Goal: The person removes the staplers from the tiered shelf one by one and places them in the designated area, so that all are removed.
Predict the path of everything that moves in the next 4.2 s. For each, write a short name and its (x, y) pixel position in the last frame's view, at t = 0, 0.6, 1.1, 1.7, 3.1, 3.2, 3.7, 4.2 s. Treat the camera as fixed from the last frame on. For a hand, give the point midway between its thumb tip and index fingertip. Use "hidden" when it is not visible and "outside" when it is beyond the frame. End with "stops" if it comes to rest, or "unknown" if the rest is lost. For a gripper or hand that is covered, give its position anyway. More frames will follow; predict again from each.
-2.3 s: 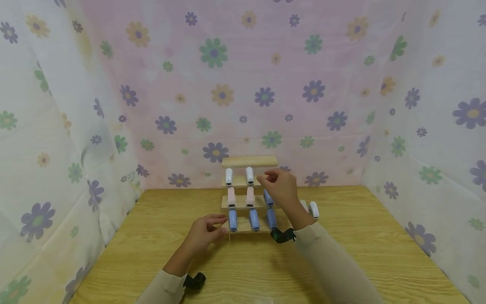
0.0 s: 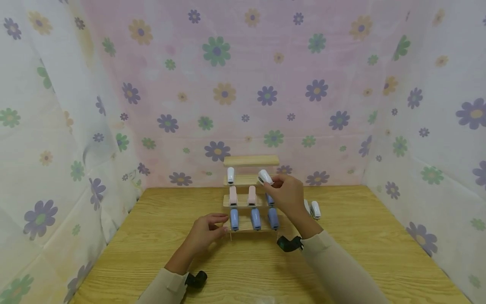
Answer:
white mini stapler: (265, 177) (285, 183) (306, 190) (322, 195) (328, 208) stops
right hand: (270, 183) (293, 190) (312, 196) (330, 201) (334, 214) stops

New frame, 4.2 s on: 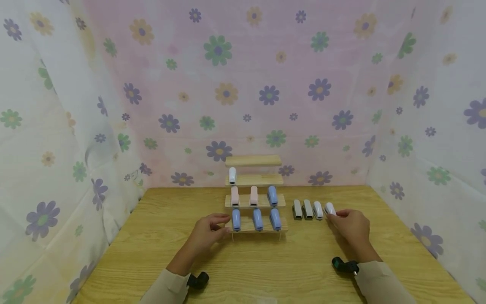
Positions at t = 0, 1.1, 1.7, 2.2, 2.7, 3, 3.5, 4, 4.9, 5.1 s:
right hand: (336, 216) (331, 196) (314, 184) (296, 176) (270, 174) (256, 175) (240, 175) (233, 177) stops

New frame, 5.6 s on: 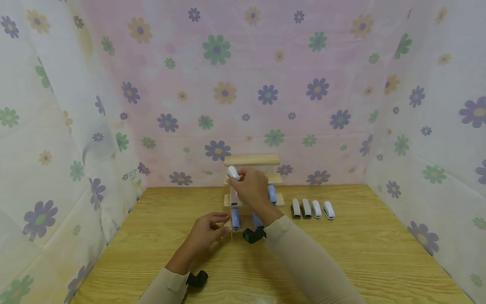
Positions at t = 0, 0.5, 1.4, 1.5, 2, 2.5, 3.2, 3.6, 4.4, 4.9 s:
white mini stapler: (233, 173) (242, 173) (267, 180) (269, 181) (282, 183) (297, 187) (323, 188) (332, 192) (341, 203) (342, 207)
right hand: (236, 177) (245, 177) (271, 185) (273, 186) (287, 188) (303, 191) (330, 191) (339, 195) (348, 209) (349, 213)

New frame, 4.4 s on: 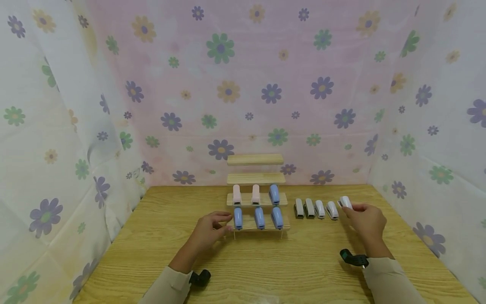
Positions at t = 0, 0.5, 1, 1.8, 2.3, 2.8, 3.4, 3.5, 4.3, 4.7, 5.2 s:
right hand: (352, 209) (353, 214) (352, 215) (350, 215) (351, 214) (351, 205) (331, 185) (326, 183) (301, 183) (289, 189) (281, 194)

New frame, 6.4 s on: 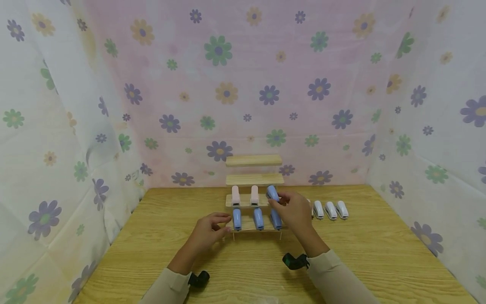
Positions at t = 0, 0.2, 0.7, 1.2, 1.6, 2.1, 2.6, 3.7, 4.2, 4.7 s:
blue mini stapler: (273, 193) (273, 193) (272, 194) (277, 193) (286, 190) (301, 192) (303, 199) (297, 220) (294, 222) (294, 223)
right hand: (276, 198) (276, 198) (277, 198) (281, 197) (291, 194) (306, 194) (309, 204) (303, 225) (300, 230) (299, 231)

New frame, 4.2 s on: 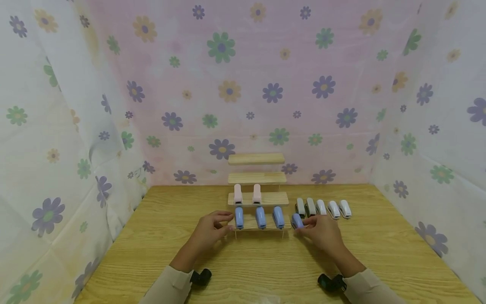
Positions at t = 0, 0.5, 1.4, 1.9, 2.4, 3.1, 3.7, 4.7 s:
right hand: (303, 229) (302, 231) (304, 222) (301, 204) (289, 198) (261, 194) (258, 194) (266, 196)

